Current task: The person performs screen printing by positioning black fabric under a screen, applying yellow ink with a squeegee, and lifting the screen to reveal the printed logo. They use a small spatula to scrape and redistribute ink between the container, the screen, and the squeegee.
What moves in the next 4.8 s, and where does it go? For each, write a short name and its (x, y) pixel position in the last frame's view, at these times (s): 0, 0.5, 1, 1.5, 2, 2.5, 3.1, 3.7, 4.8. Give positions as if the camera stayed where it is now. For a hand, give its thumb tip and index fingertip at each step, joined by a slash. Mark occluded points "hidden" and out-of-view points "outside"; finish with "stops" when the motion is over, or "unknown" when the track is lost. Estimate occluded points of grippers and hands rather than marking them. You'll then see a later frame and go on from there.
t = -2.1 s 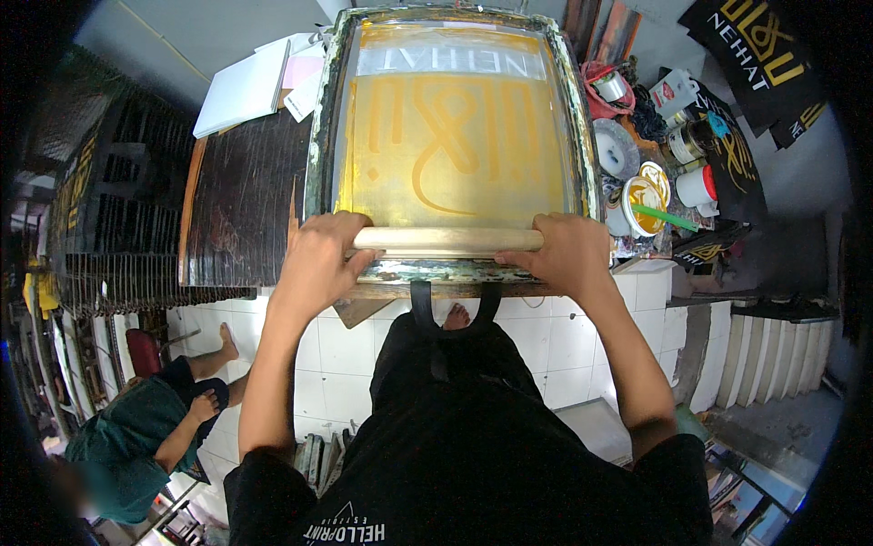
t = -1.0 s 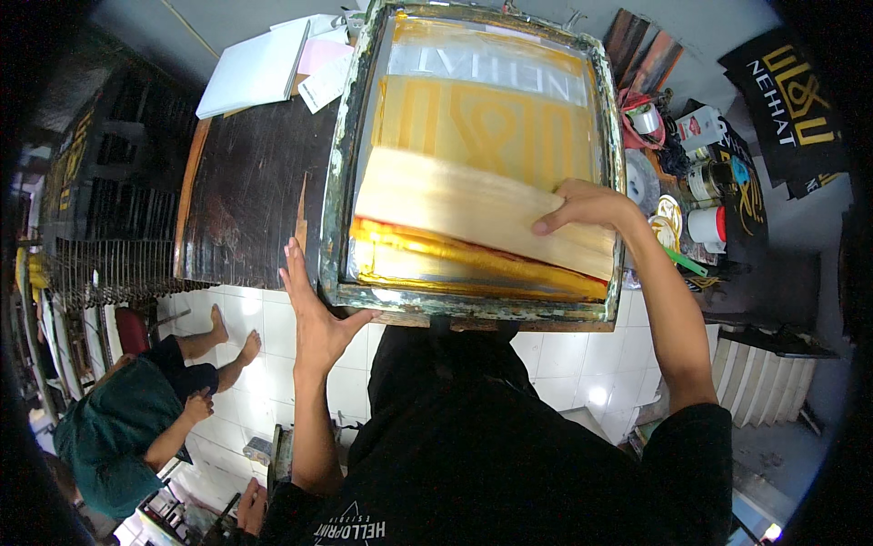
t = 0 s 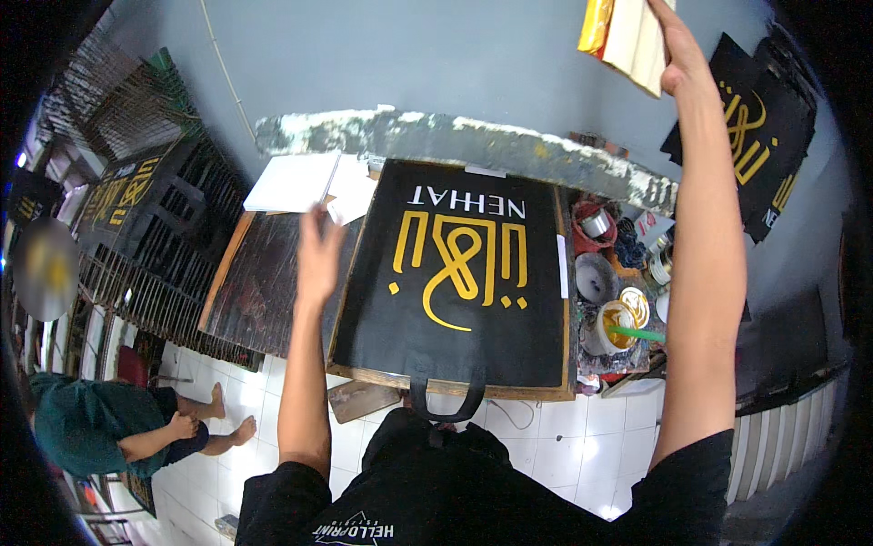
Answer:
wooden squeegee with red blade: (625, 34) (638, 1) (635, 2) (616, 155) (539, 174) (500, 238) (408, 172) (479, 201) (618, 262)
screen printing frame: (464, 147) (476, 114) (473, 131) (456, 263) (481, 259) stops
black tote bag with printed logo: (457, 270) (385, 280) (288, 295) (288, 295) (288, 295) (288, 295) hidden hidden hidden
green spatula: (637, 333) (637, 333) (637, 333) (637, 333) (637, 333) (637, 333) (618, 332) (638, 328) (652, 333)
left hand: (338, 228)/(307, 210) (262, 295)/(264, 295) (281, 218)/(284, 203) (382, 353)/(402, 361) (398, 354)/(414, 344) (468, 244)/(453, 232) (390, 221)/(387, 207) (468, 235)/(460, 223) (613, 248)/(611, 256)
right hand: outside outside outside (630, 168)/(608, 171) (577, 204)/(583, 216) (524, 225)/(546, 192) (634, 342)/(639, 336) (657, 344)/(666, 344) (655, 371)/(663, 361)

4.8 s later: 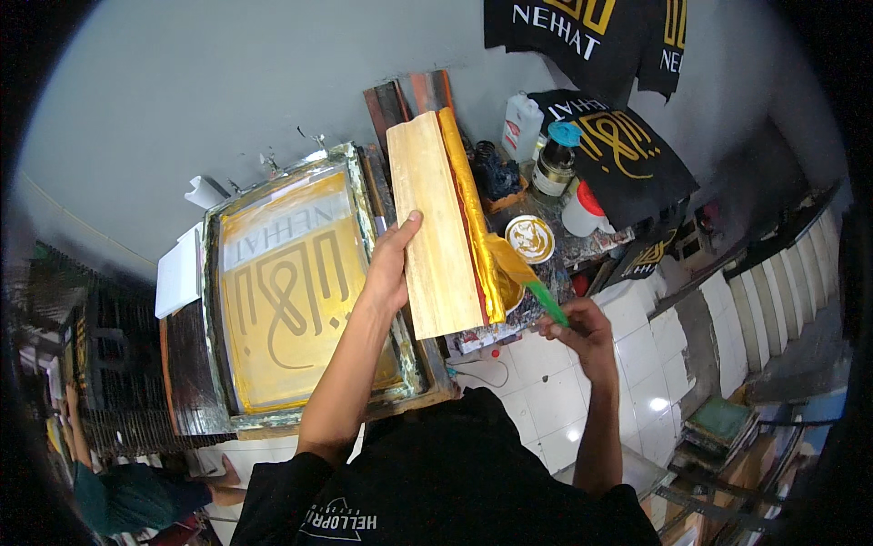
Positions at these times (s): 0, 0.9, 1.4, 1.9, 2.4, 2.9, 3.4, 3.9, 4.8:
wooden squeegee with red blade: (439, 222) (430, 196) (438, 184) (462, 196) (454, 191) (461, 177) (476, 191) stops
green spatula: (532, 283) (520, 283) (566, 272) (513, 221) (532, 261) (598, 212) (608, 141) (605, 144) (554, 245)
left hand: (417, 214)/(433, 216) (399, 187)/(429, 189) (413, 176)/(440, 178) (435, 192)/(459, 187) (423, 192)/(446, 186) (441, 211)/(441, 191) (451, 227)/(453, 207) stops
right hand: (553, 330)/(560, 313) (534, 306)/(540, 293) (573, 300)/(580, 285) (542, 255)/(530, 249) (563, 280)/(556, 276) (625, 261)/(626, 255) (645, 185)/(654, 184) (643, 182)/(652, 181) (593, 266)/(598, 260)

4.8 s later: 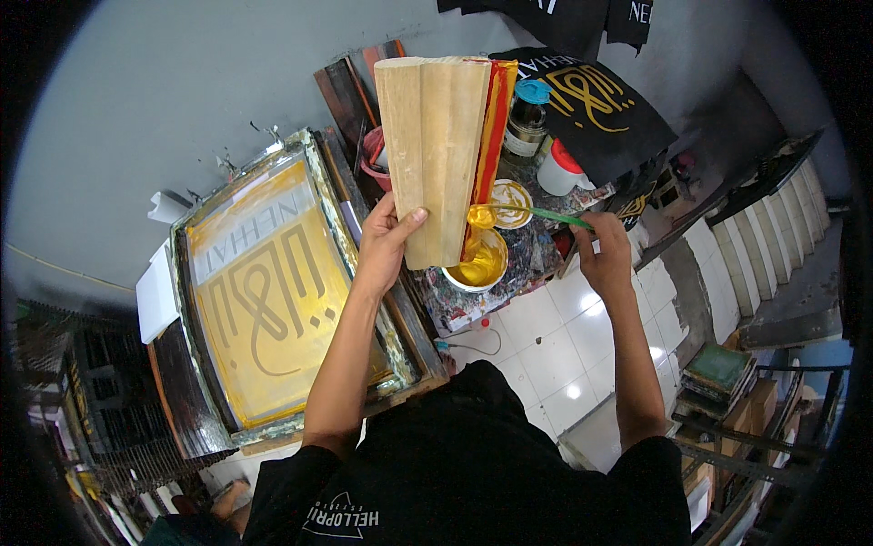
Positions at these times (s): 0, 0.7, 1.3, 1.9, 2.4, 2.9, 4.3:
wooden squeegee with red blade: (442, 161) (458, 170) (421, 159) (409, 157) (402, 159) (404, 160) (385, 158)
green spatula: (535, 212) (523, 263) (520, 263) (525, 265) (527, 268) (529, 265) (503, 224)
left hand: (423, 210)/(422, 187) (434, 220)/(430, 196) (407, 212)/(403, 189) (399, 205)/(399, 185) (396, 202)/(396, 184) (395, 199)/(395, 184) (343, 173)/(367, 158)
right hand: (578, 229)/(583, 221) (560, 272)/(563, 261) (564, 276)/(567, 268) (564, 278)/(568, 272) (561, 280)/(566, 271) (562, 280)/(567, 273) (507, 258)/(515, 240)

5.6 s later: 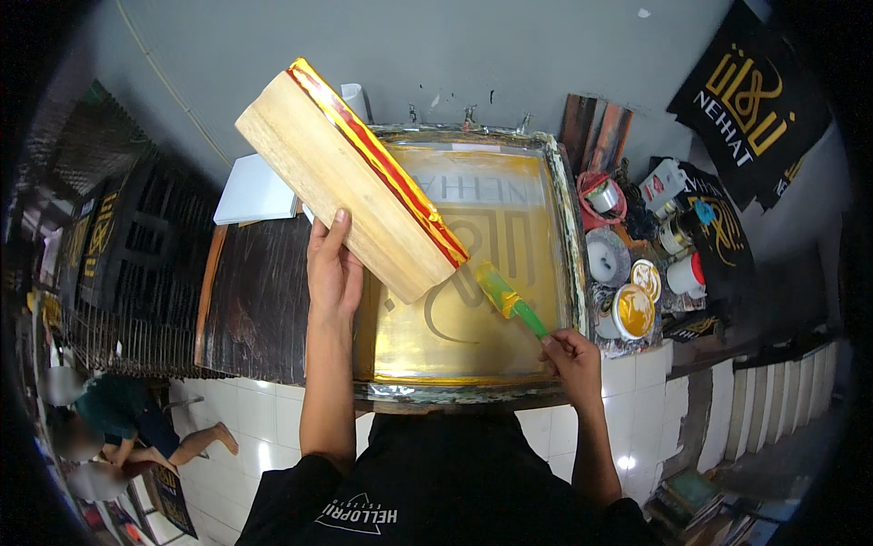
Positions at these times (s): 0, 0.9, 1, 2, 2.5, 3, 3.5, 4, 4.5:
wooden squeegee with red blade: (355, 184) (355, 193) (359, 192) (351, 202) (364, 204) (393, 212) (439, 229) (387, 221) (369, 198)
green spatula: (516, 304) (477, 260) (475, 253) (623, 209) (648, 347) (652, 337) (536, 282) (552, 273) (533, 272)
left hand: (341, 211)/(343, 192) (390, 260)/(368, 231) (391, 261)/(370, 232) (382, 277)/(355, 240) (359, 257)/(343, 222) (381, 255)/(367, 222) (403, 238)/(411, 217) (355, 235)/(360, 213) (377, 233)/(348, 202)
right hand: (547, 339)/(546, 341) (506, 306)/(505, 312) (504, 301)/(504, 309) (638, 267)/(629, 265) (657, 371)/(662, 365) (656, 373)/(654, 369) (550, 307)/(553, 291) (576, 304)/(578, 294) (544, 317)/(538, 319)

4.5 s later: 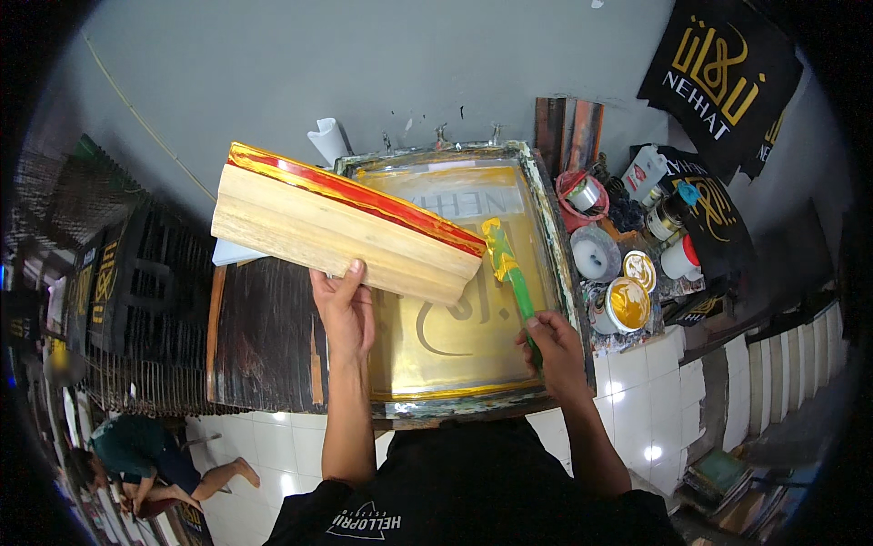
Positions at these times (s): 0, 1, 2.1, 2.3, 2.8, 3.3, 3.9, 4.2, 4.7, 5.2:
wooden squeegee with red blade: (348, 229) (338, 229) (340, 316) (342, 310) (359, 264) (364, 282) (344, 327) (345, 324) (357, 306) (366, 277)
green spatula: (516, 280) (320, 235) (483, 249) (475, 255) (450, 297) (507, 259) (483, 243) (484, 244) (477, 270) (481, 320)
left hand: (359, 261)/(330, 235) (385, 271)/(366, 258) (338, 297)/(350, 267) (343, 292)/(354, 263) (362, 245)/(370, 231) (363, 255)/(370, 242) (355, 304)/(355, 277) (359, 305)/(359, 278) (361, 277)/(366, 262) (362, 248)/(369, 240)
right hand: (531, 322)/(527, 325) (344, 309)/(340, 308) (506, 268)/(509, 284) (498, 272)/(501, 290) (490, 326)/(491, 341) (536, 288)/(537, 308) (508, 252)/(513, 267) (509, 251)/(518, 266) (506, 274)/(522, 288) (527, 324)/(540, 338)

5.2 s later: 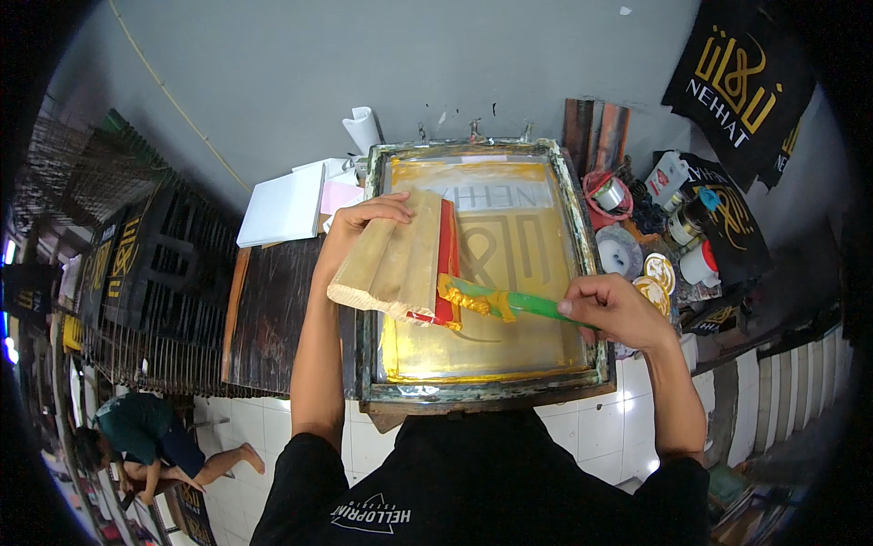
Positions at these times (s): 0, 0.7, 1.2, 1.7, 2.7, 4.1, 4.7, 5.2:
wooden squeegee with red blade: (402, 257) (351, 144) (421, 234) (429, 248) (419, 261) (413, 261) (314, 282) (283, 283)
green spatula: (516, 302) (561, 216) (488, 226) (501, 260) (487, 265) (496, 290) (580, 202) (542, 200)
left hand: (400, 228)/(407, 221) (333, 167)/(332, 152) (381, 215)/(400, 208) (399, 227)/(427, 218) (380, 239)/(411, 221) (383, 238)/(417, 226) (270, 277)/(293, 251) (246, 287)/(267, 262)
right hand: (560, 306)/(570, 322) (578, 262)/(576, 251) (504, 267)/(506, 249) (530, 282)/(531, 270) (490, 254)/(481, 263) (511, 317)/(515, 299) (583, 235)/(587, 222) (546, 227)/(554, 212)

